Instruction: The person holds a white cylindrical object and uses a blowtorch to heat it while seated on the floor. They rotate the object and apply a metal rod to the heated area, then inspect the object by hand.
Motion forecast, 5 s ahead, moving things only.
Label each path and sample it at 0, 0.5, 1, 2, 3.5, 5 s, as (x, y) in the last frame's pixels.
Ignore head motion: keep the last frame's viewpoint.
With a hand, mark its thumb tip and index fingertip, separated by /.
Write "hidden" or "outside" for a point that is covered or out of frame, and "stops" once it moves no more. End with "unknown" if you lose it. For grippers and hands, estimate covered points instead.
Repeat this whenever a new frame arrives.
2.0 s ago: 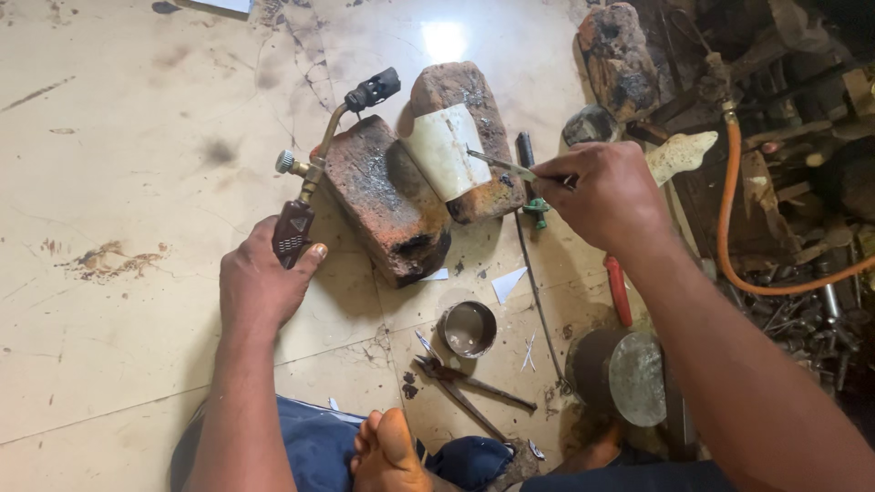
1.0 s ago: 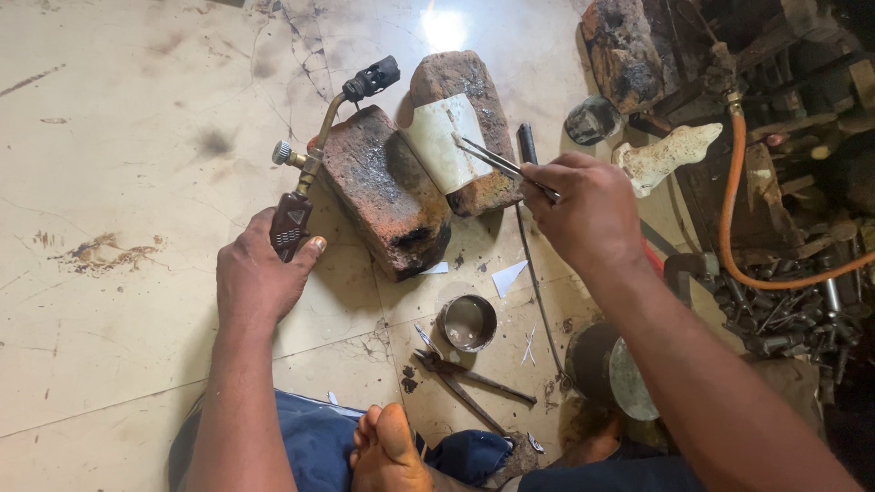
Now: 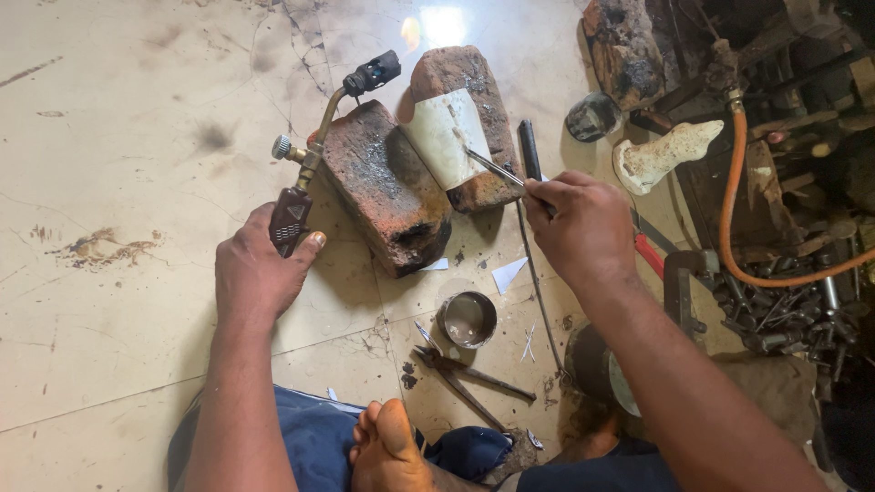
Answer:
brass blowtorch with brown handle: (309, 164) (307, 164) (297, 194) (392, 266) (393, 294) (367, 302)
metal tweezers: (507, 176) (541, 310) hidden hidden (701, 414) (701, 414)
long thin metal rod: (537, 291) (537, 291) (537, 291) (537, 291) (537, 291) (527, 266)
left hand: (321, 242)/(282, 218) (308, 234)/(278, 223) (287, 281)/(266, 244) (390, 354)/(368, 278) (373, 369)/(356, 299) (363, 409)/(335, 328)
right hand: (527, 199)/(528, 183) (546, 326)/(548, 308) (485, 323)/(489, 289) (399, 224)/(400, 219) (389, 297)/(412, 241) (528, 297)/(527, 285)

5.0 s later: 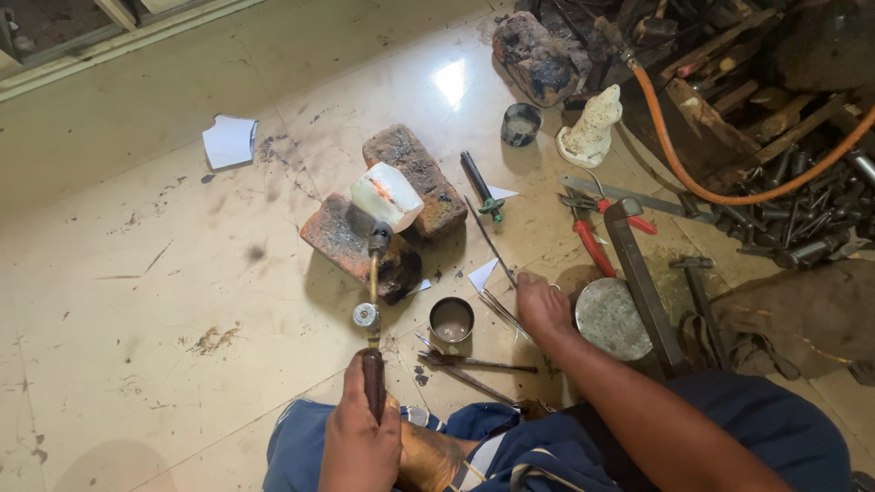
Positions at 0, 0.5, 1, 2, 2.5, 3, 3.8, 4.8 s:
brass blowtorch with brown handle: (373, 325) (375, 323) (366, 309) (333, 333) (359, 332) (365, 329) (358, 326) (381, 308)
long thin metal rod: (500, 260) (525, 253) (481, 252) (440, 241) (441, 246) (438, 241) (435, 233) (319, 218)
black stick tool with green end: (481, 187) (504, 185) (521, 180) stops
left hand: (389, 404)/(356, 349) (390, 400)/(363, 350) (396, 378)/(362, 333) (371, 403)/(341, 365) (388, 409)/(358, 361) (389, 412)/(362, 360) (384, 402)/(358, 355) (408, 375)/(376, 334)
right hand: (521, 285)/(520, 275) (520, 250)/(514, 250) (492, 301)/(476, 265) (497, 306)/(483, 274) (499, 308)/(484, 279) (495, 305)/(481, 272) (489, 298)/(479, 267) (372, 332)/(369, 281)

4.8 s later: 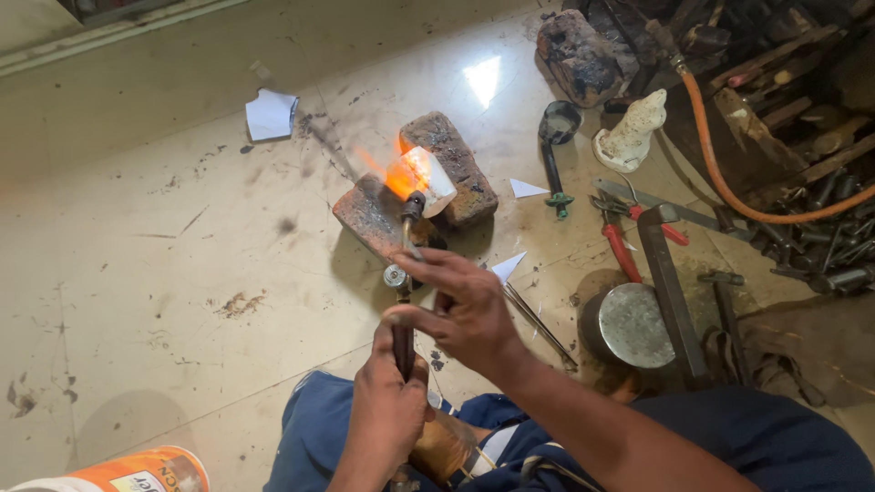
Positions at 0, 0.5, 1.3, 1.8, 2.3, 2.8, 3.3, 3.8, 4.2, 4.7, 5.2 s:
brass blowtorch with brown handle: (405, 290) (402, 269) (414, 268) (407, 268) (406, 269) (407, 270) (410, 270) (399, 274) (405, 274) (408, 277) (395, 279)
long thin metal rod: (362, 191) (329, 149) (352, 144) (345, 141) (345, 141) (345, 138) (347, 136) (335, 147) (340, 142) (351, 142) (459, 175)
right hand: (396, 310)/(399, 260) (385, 279)/(376, 237) (389, 277)/(393, 238) (385, 275)/(387, 239) (384, 276)/(383, 243) (389, 274)/(385, 244) (392, 273)/(387, 243) (378, 289)/(381, 242) (388, 280)/(382, 248) (388, 287)/(389, 250) (505, 271)/(500, 245)

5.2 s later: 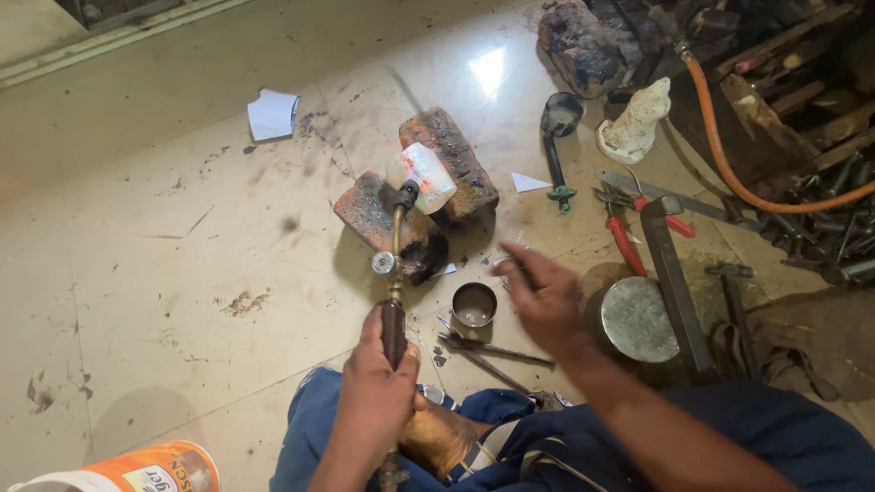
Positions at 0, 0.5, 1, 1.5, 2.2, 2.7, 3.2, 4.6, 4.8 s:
brass blowtorch with brown handle: (395, 276) (385, 266) (382, 260) (378, 261) (377, 262) (374, 265) (381, 266) (393, 279) (396, 277)
long thin metal rod: (458, 171) (507, 204) (508, 202) (505, 204) (502, 204) (499, 205) (504, 207) (505, 206) (463, 198)
left hand: (416, 345)/(390, 301) (408, 337)/(388, 300) (406, 328)/(386, 290) (402, 330)/(385, 293) (401, 332)/(382, 295) (400, 332)/(378, 296) (405, 335)/(386, 297) (414, 348)/(394, 309) (417, 348)/(393, 305)
right hand: (505, 266)/(500, 240) (555, 235)/(549, 218) (559, 235)/(552, 219) (553, 234)/(548, 218) (551, 239)/(545, 220) (548, 239)/(542, 221) (554, 242)/(549, 222) (562, 246)/(554, 227) (537, 277)/(517, 246)

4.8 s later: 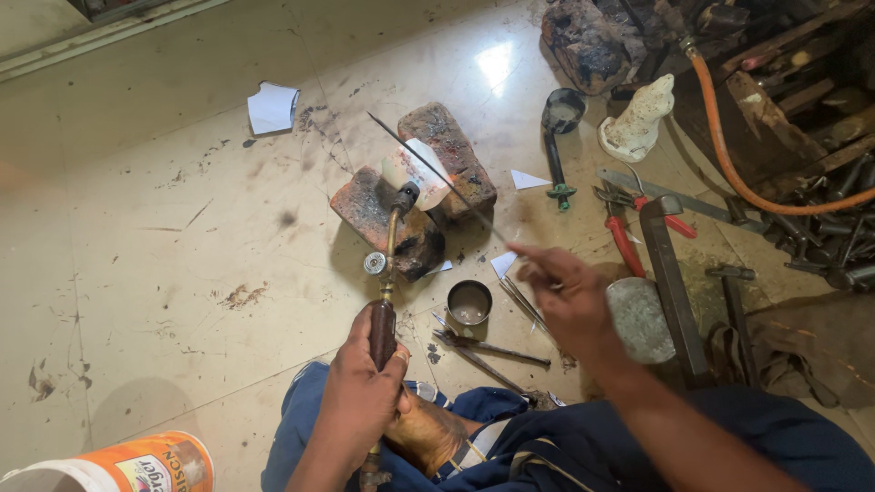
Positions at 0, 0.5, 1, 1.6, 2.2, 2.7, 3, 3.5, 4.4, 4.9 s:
brass blowtorch with brown handle: (388, 273) (407, 283) (409, 282) (390, 270) (377, 249) (403, 279) (413, 279) (417, 289) (379, 258) (382, 257)
long thin metal rod: (458, 195) (298, 204) (299, 190) (462, 193) (507, 185) (303, 154) (331, 157) (329, 179) (572, 194) (539, 187)
left hand: (408, 346)/(386, 302) (416, 364)/(390, 318) (414, 367)/(400, 311) (411, 340)/(383, 296) (403, 316)/(376, 278) (416, 352)/(385, 302) (420, 354)/(400, 304) (422, 369)/(407, 318) (400, 333)/(380, 291) (406, 332)/(388, 295)
right hand: (532, 277)/(511, 245) (392, 310)/(392, 276) (398, 291)/(391, 271) (544, 266)/(541, 241) (574, 265)/(564, 234) (387, 297)/(389, 239) (395, 287)/(414, 222) (394, 297)/(408, 244) (624, 227)/(620, 208) (608, 224)/(606, 208)

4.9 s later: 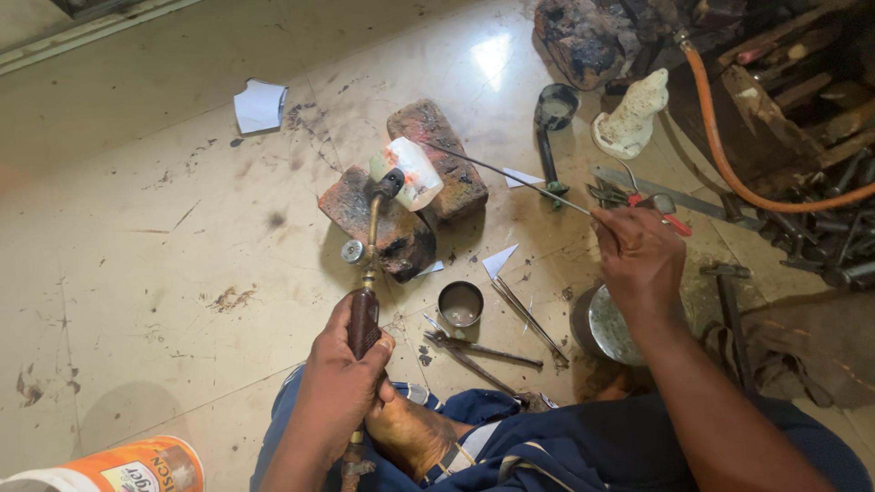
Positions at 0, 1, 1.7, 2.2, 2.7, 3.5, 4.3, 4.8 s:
brass blowtorch with brown handle: (369, 260) (356, 263) (359, 264) (360, 268) (360, 266) (372, 279) stops
long thin metal rod: (530, 186) (525, 189) (515, 197) (510, 196) (506, 195) (517, 200) stops
left hand: (393, 336)/(376, 299) (383, 338)/(364, 302) (386, 340)/(367, 303) (386, 344)/(366, 303) (386, 343)/(365, 305) (399, 355)/(372, 315) stops
right hand: (600, 224)/(598, 208) (593, 221)/(591, 207) (576, 224)/(574, 213) (572, 223)/(570, 210) (566, 222)/(563, 209) (582, 227)/(582, 215) stops

